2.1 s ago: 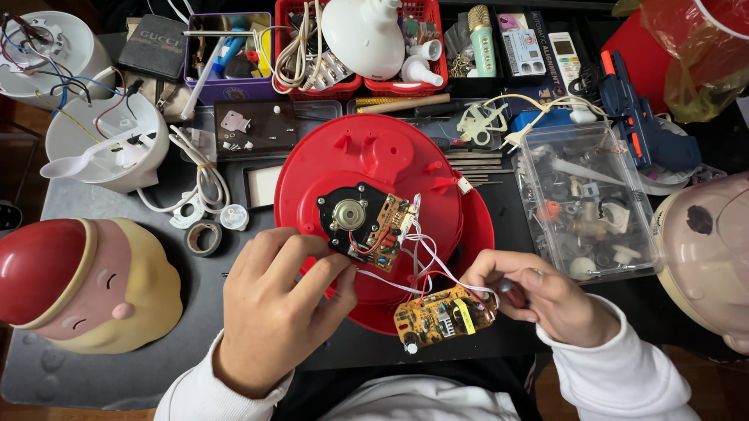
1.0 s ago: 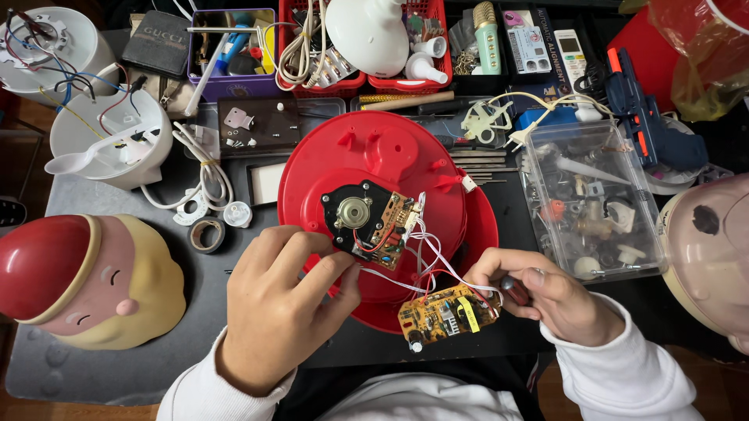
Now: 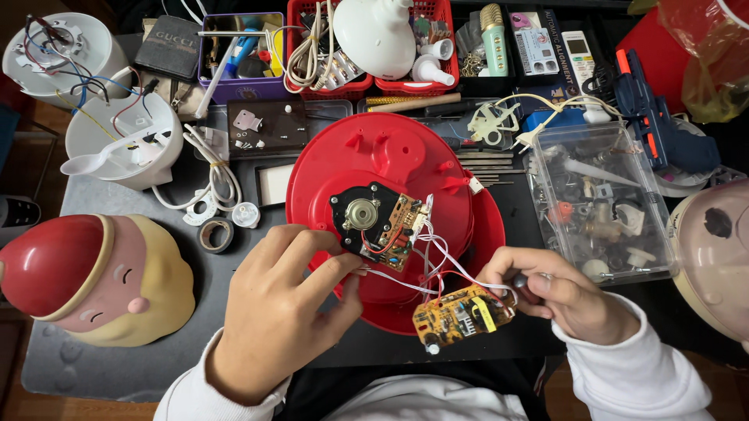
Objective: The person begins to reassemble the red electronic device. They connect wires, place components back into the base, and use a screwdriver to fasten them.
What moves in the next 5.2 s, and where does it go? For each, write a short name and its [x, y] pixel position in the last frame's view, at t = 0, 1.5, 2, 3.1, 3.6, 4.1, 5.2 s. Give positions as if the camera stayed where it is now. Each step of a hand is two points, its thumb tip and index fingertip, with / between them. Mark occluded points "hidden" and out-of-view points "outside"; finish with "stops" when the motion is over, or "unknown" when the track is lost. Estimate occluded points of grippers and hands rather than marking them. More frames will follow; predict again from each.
yellow power circuit board: [462, 316] [461, 312] [494, 305] [527, 283] [492, 303] [452, 319] [496, 302]
red and black screwdriver: [525, 287] [522, 281] [544, 269] [574, 256] [553, 287] [510, 330] [541, 299]
right hand: [531, 283]/[496, 297] [502, 297]/[499, 292] [521, 284]/[495, 268] [541, 260]/[511, 226] [517, 291]/[478, 246] [485, 313]/[480, 297] [523, 298]/[517, 251]

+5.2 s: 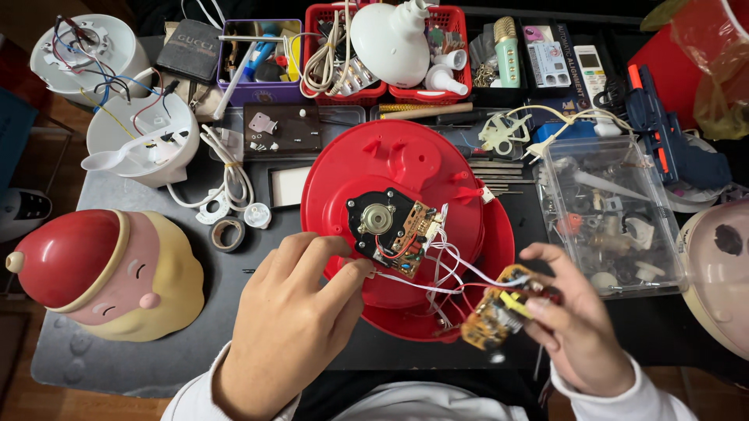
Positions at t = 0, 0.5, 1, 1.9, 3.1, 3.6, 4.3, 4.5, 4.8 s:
yellow power circuit board: [503, 309] [554, 271] [540, 257] [585, 215] [536, 200] [526, 210] [515, 217] [501, 223] [494, 225]
red and black screwdriver: [549, 306] [595, 259] [592, 280] [646, 244] [591, 212] [584, 216] [578, 215] [559, 217] [548, 220]
left hand: [357, 270]/[359, 270] [357, 274]/[357, 271] [351, 275]/[358, 275] [350, 276]/[354, 278] [361, 276]/[363, 283] [350, 276]/[366, 280] [363, 280]/[368, 285] stops
right hand: [531, 305]/[525, 259] [577, 253]/[536, 216] [546, 301]/[548, 209] [603, 235]/[631, 176] [565, 196]/[565, 154] [552, 204]/[551, 164] [536, 203]/[539, 174] [518, 207]/[515, 180] [510, 210]/[505, 182]

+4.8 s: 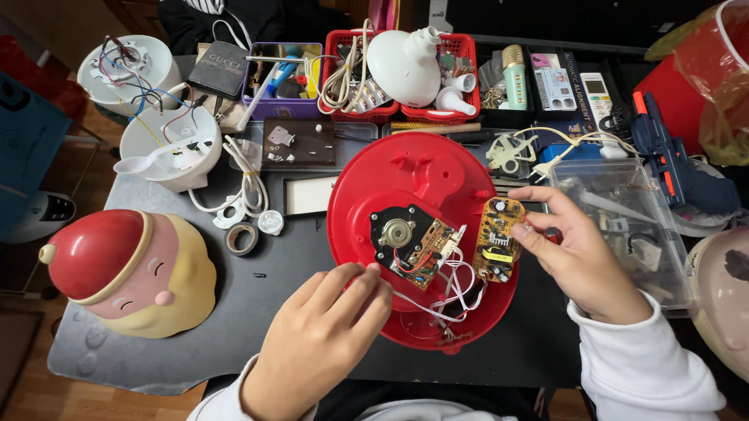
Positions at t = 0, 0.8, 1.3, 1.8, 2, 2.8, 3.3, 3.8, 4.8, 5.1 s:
yellow power circuit board: [499, 240] [488, 243] [484, 274] [473, 279] stops
red and black screwdriver: [551, 236] [541, 244] [536, 260] [522, 267] [516, 277] [468, 347] [515, 320] stops
left hand: [374, 288]/[378, 289] [362, 284]/[380, 270] [361, 284]/[379, 268] [361, 285]/[376, 290] [367, 288]/[377, 289] [372, 292]/[382, 277] [367, 290]/[376, 288] [367, 295]/[374, 282] [383, 284]/[363, 274] [384, 285]/[364, 272]
right hand: [514, 225]/[510, 199] [503, 239]/[498, 209] [497, 265]/[494, 229] [488, 284]/[480, 249] [484, 283]/[481, 247] [422, 324]/[420, 316] [403, 307]/[392, 298] [400, 297]/[402, 298] [402, 316]/[397, 301] [403, 318]/[398, 302]

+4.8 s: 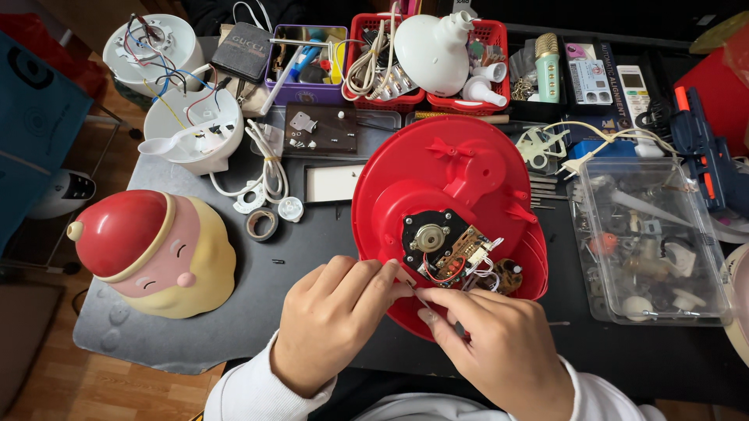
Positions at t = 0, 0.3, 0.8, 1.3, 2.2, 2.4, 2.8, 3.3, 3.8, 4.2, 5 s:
yellow power circuit board: [501, 277] [501, 277] [501, 277] [501, 277] [501, 277] [501, 277] [501, 277] [501, 277] [501, 277] [484, 294] [528, 303]
red and black screwdriver: [552, 324] [553, 324] [555, 323] [555, 323] [559, 325] [559, 327] [558, 328] [502, 345] hidden hidden [563, 310]
left hand: [411, 278]/[391, 266] [411, 279]/[392, 264] [415, 281]/[393, 264] [417, 284]/[401, 266] [419, 283]/[387, 272] [395, 277]/[392, 265] [418, 286]/[397, 266] [415, 277]/[390, 269] stops
right hand: [427, 311]/[423, 296] [428, 313]/[424, 296] [431, 310]/[424, 295] [429, 310]/[426, 293] [432, 313]/[426, 291] [432, 312]/[422, 288] [431, 322]/[427, 295] [457, 340]/[445, 300] [523, 299]/[528, 262] [487, 315]/[499, 302] [537, 323]/[539, 312]

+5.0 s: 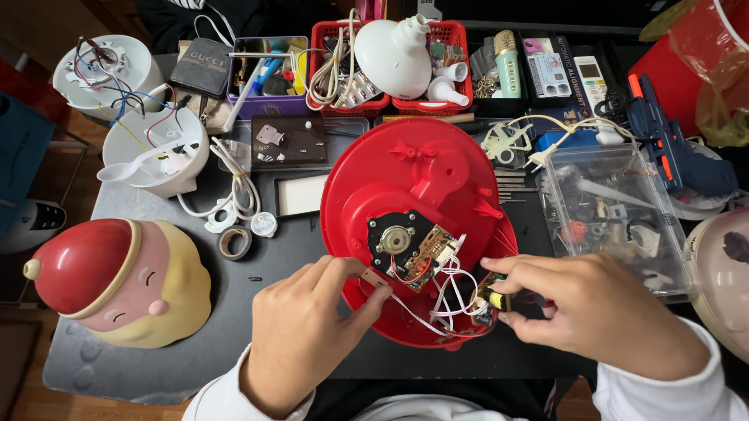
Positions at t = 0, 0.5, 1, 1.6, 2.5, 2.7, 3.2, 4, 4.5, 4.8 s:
yellow power circuit board: [491, 299] [524, 289] [570, 250] [589, 247] [580, 262] [583, 260] [581, 265] [573, 257] [569, 254] [566, 255]
red and black screwdriver: [532, 301] [564, 298] hidden hidden hidden hidden hidden [626, 274] stops
left hand: [382, 281]/[359, 281] [380, 281]/[357, 281] [382, 282]/[356, 278] [382, 281]/[358, 275] [379, 276]/[357, 272] [380, 276]/[358, 270] [378, 274]/[351, 279] [377, 274]/[353, 270] [376, 272]/[354, 266] [377, 276]/[357, 264]
right hand: [510, 316]/[511, 305] [528, 303]/[514, 268] [569, 252]/[565, 225] [602, 245]/[584, 216] [574, 270]/[586, 232] [571, 267]/[591, 222] [567, 263]/[577, 217] [558, 260]/[566, 207] [557, 254]/[562, 205] [554, 255]/[558, 205]

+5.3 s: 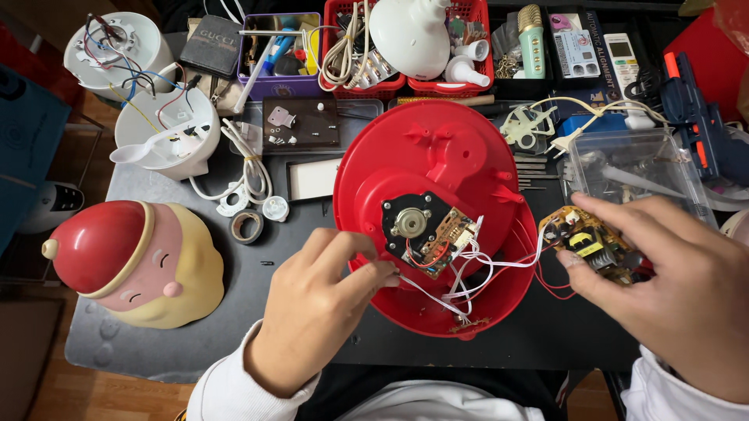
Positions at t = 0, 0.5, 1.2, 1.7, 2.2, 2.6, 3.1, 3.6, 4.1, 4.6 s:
yellow power circuit board: [590, 247] [585, 247] [564, 238] [509, 236] [517, 238] [511, 247] [511, 236] [561, 256] [552, 255] [544, 254]
red and black screwdriver: [642, 269] [634, 269] [608, 255] hidden hidden hidden hidden [603, 251] [598, 255] [587, 256]
red round plate with motor and circuit board: [426, 195] [424, 195] [426, 191] [422, 183] [426, 180] stops
tiny brown board on white wire: [387, 270] [394, 272] [393, 259] [385, 237] [382, 238] [379, 232] [385, 235] [381, 235] [382, 238] [389, 242]
left hand: [392, 262]/[379, 269] [386, 267]/[390, 269] [397, 279]/[386, 255] [388, 250]/[383, 222] [396, 263]/[386, 241] [393, 254]/[390, 234] [395, 251]/[392, 237] [392, 248]/[393, 246] [377, 247]/[389, 245] [414, 263]/[394, 246]
right hand: [571, 244]/[576, 195] [566, 246]/[570, 194] [548, 241]/[551, 194] [499, 246]/[495, 191] [514, 250]/[505, 195] [501, 258]/[497, 211] [503, 247]/[495, 204] [548, 243]/[551, 203] [545, 252]/[546, 205] [537, 254]/[537, 210]

